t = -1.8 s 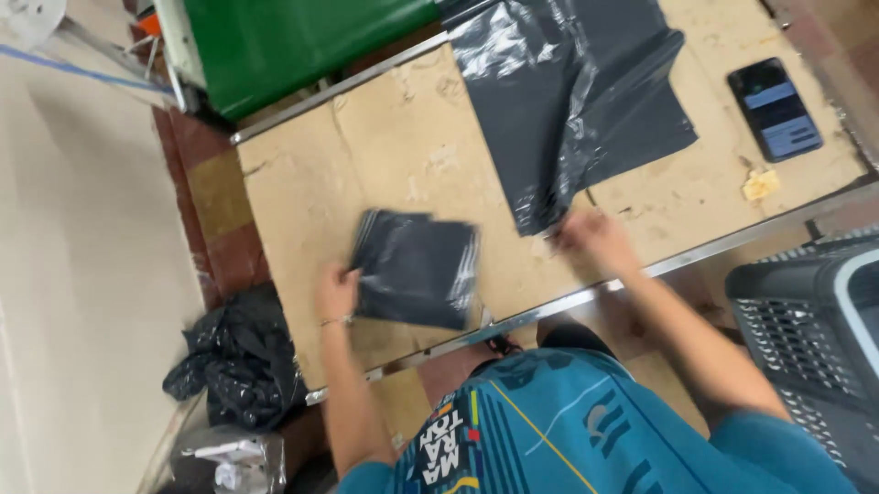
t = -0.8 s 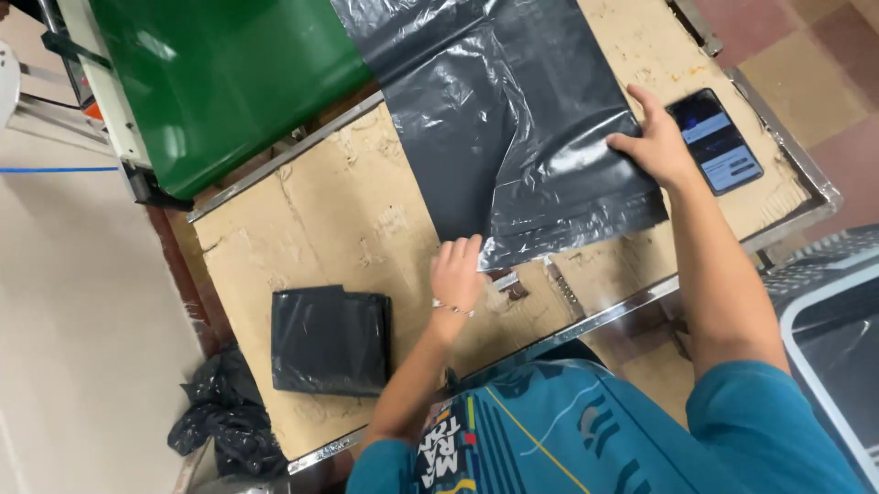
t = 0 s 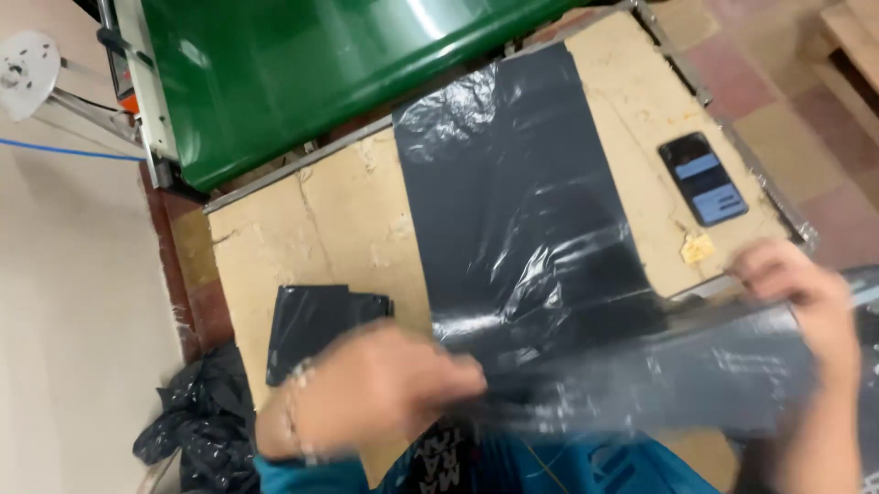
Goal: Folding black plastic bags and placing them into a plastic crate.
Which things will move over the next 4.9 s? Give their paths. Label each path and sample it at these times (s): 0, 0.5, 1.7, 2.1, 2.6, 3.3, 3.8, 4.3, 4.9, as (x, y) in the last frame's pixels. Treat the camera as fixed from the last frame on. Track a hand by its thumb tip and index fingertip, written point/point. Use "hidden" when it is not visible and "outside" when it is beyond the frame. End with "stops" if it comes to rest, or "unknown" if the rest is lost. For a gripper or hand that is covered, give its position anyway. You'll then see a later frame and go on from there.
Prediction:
black plastic bag: (536, 274) (499, 191) (516, 235) (516, 230) (578, 257) (539, 288) (351, 315) (388, 335) outside
left hand: (459, 391)/(471, 403) (411, 185)/(402, 185) (421, 212)/(403, 203) (459, 308)/(456, 307) (503, 214)/(522, 253) (426, 329)/(420, 313) (291, 328)/(264, 332) (341, 363)/(328, 346) (391, 352)/(376, 334)
right hand: (757, 316)/(761, 306) (559, 106)/(569, 96) (602, 225)/(591, 231) (505, 298)/(495, 260) (591, 319)/(590, 328) (507, 283)/(513, 263) (364, 336)/(367, 320) (401, 337)/(381, 291) outside

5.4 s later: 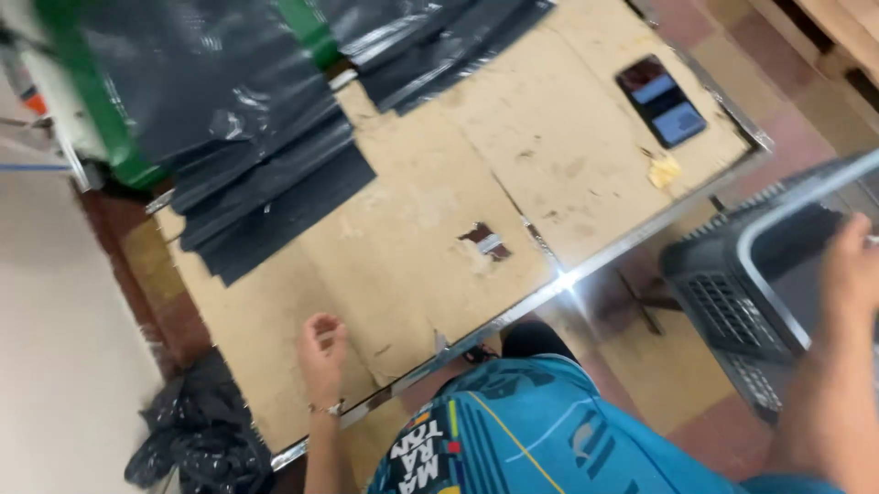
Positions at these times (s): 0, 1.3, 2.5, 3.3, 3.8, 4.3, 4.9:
black plastic bag: (426, 34) outside (472, 177) (476, 145) (455, 115) (455, 117) (474, 126)
left hand: (341, 325)/(331, 318) (348, 121)/(346, 115) (392, 241)/(387, 239) (341, 177)/(322, 148) (368, 134)/(333, 120) (471, 147)/(459, 122) (340, 179)/(398, 167)
right hand: (861, 217)/(830, 252) (513, 37)/(523, 24) (563, 146)/(567, 122) (602, 34)/(594, 22) (489, 46)/(517, 23) (496, 51)/(510, 19) (569, 122)/(567, 127)

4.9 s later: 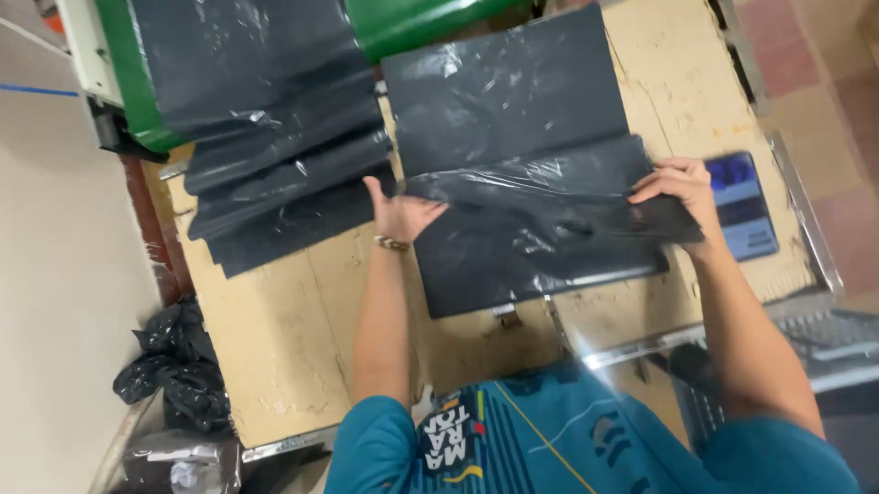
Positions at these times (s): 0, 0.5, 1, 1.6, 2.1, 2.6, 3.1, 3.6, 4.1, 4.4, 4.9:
black plastic bag: (529, 185) (530, 177) (505, 161) (530, 217) (536, 221) (532, 218) (537, 223) (544, 259) (585, 251) (598, 231) (598, 231)
left hand: (368, 177)/(433, 178) (471, 227)/(453, 200) (510, 298)/(516, 275) (498, 300)/(493, 288) (507, 223)/(491, 179) (474, 304)/(468, 292) (466, 312)/(461, 313) (524, 370)/(512, 360) (512, 244)/(507, 227) (485, 272)/(467, 241) (385, 274)/(382, 267)
right hand: (635, 193)/(631, 198) (650, 144)/(624, 135) (562, 77)/(604, 54) (617, 219)/(619, 212) (516, 202)/(521, 161) (605, 289)/(614, 270) (587, 289)/(596, 286) (518, 358)/(514, 344) (616, 312)/(628, 311) (467, 218)/(480, 199) (330, 169)/(349, 165)

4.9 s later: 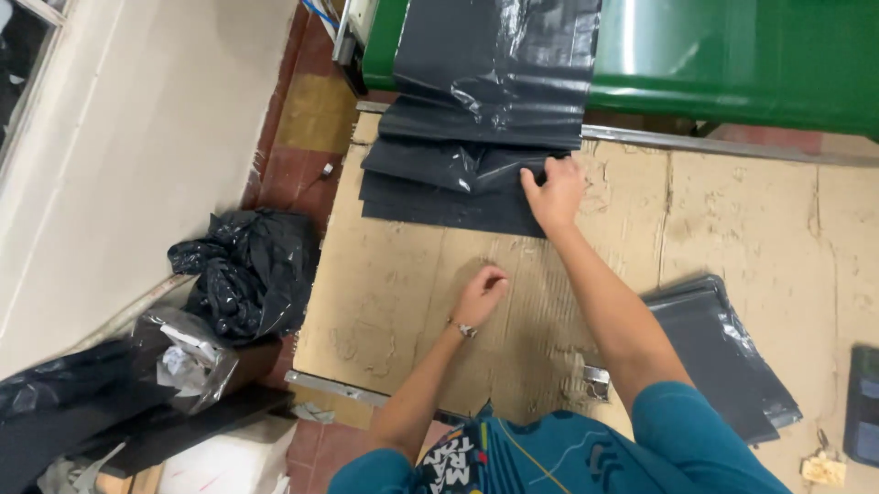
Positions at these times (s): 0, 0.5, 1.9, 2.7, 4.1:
black plastic bag: (488, 96) (492, 190) (494, 208) (484, 246) (508, 305)
left hand: (507, 282)/(506, 276) (434, 231)/(439, 220) (415, 168)/(405, 151) (403, 161)/(444, 189) (451, 277)/(445, 279)
right hand: (524, 172)/(544, 177) (567, 210)/(566, 210) (575, 147)/(590, 145) (550, 200)/(549, 195) (538, 348)/(529, 368)

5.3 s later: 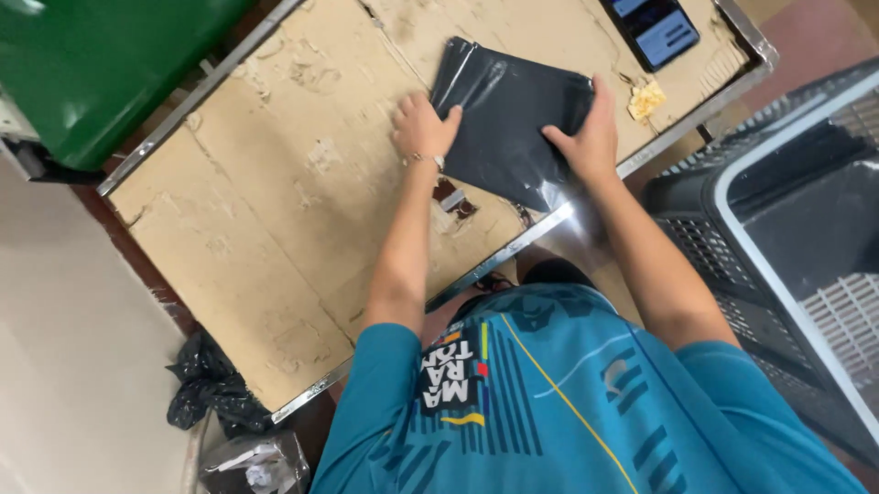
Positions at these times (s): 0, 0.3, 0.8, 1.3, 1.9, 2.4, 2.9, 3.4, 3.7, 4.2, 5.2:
black plastic bag: (511, 123) (531, 137) outside (859, 268) (859, 268) hidden hidden hidden hidden hidden hidden
black plastic bag: hidden hidden hidden outside outside outside outside (381, 78) (450, 181) (422, 81) (422, 95)
left hand: (456, 109)/(426, 101) (505, 143)/(511, 121) (422, 223)/(407, 202) (396, 221)/(387, 206) (383, 275)/(376, 267) (349, 97)/(349, 111) (316, 129)/(316, 132) (338, 244)/(338, 241) (309, 406)/(365, 376) (322, 117)/(296, 91) (382, 240)/(371, 234)
right hand: (544, 125)/(595, 75) (582, 113)/(586, 52) outside outside (528, 26)/outside outside outside (548, 133)/(547, 102) (717, 195)/(680, 161) outside (561, 115)/(567, 110)

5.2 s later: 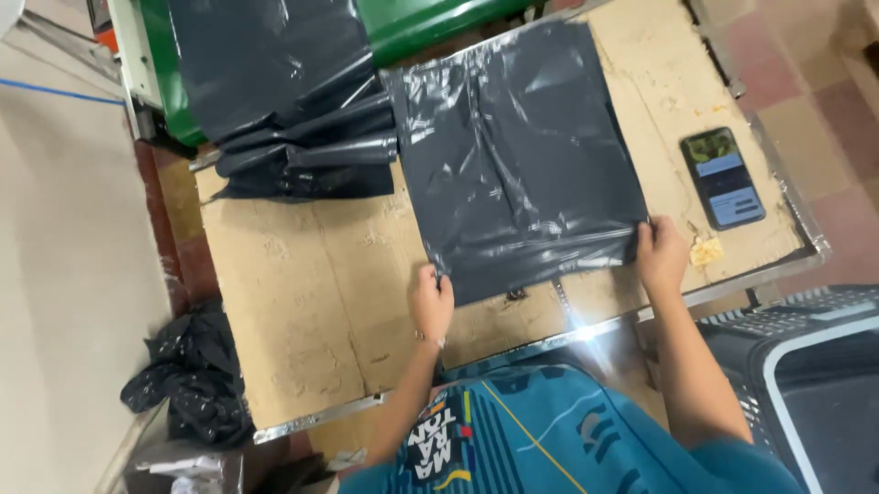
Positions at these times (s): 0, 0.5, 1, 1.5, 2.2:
black plastic bag: (519, 165) (520, 173) (515, 186) (505, 189) (526, 232)
left hand: (443, 279)/(434, 270) (486, 180)/(463, 145) (480, 165)/(491, 163) (438, 149)/(468, 153) (431, 208)/(416, 200)
right hand: (644, 222)/(649, 219) (548, 143)/(544, 115) (556, 72)/(552, 46) (539, 84)/(542, 44) (620, 261)/(606, 255)

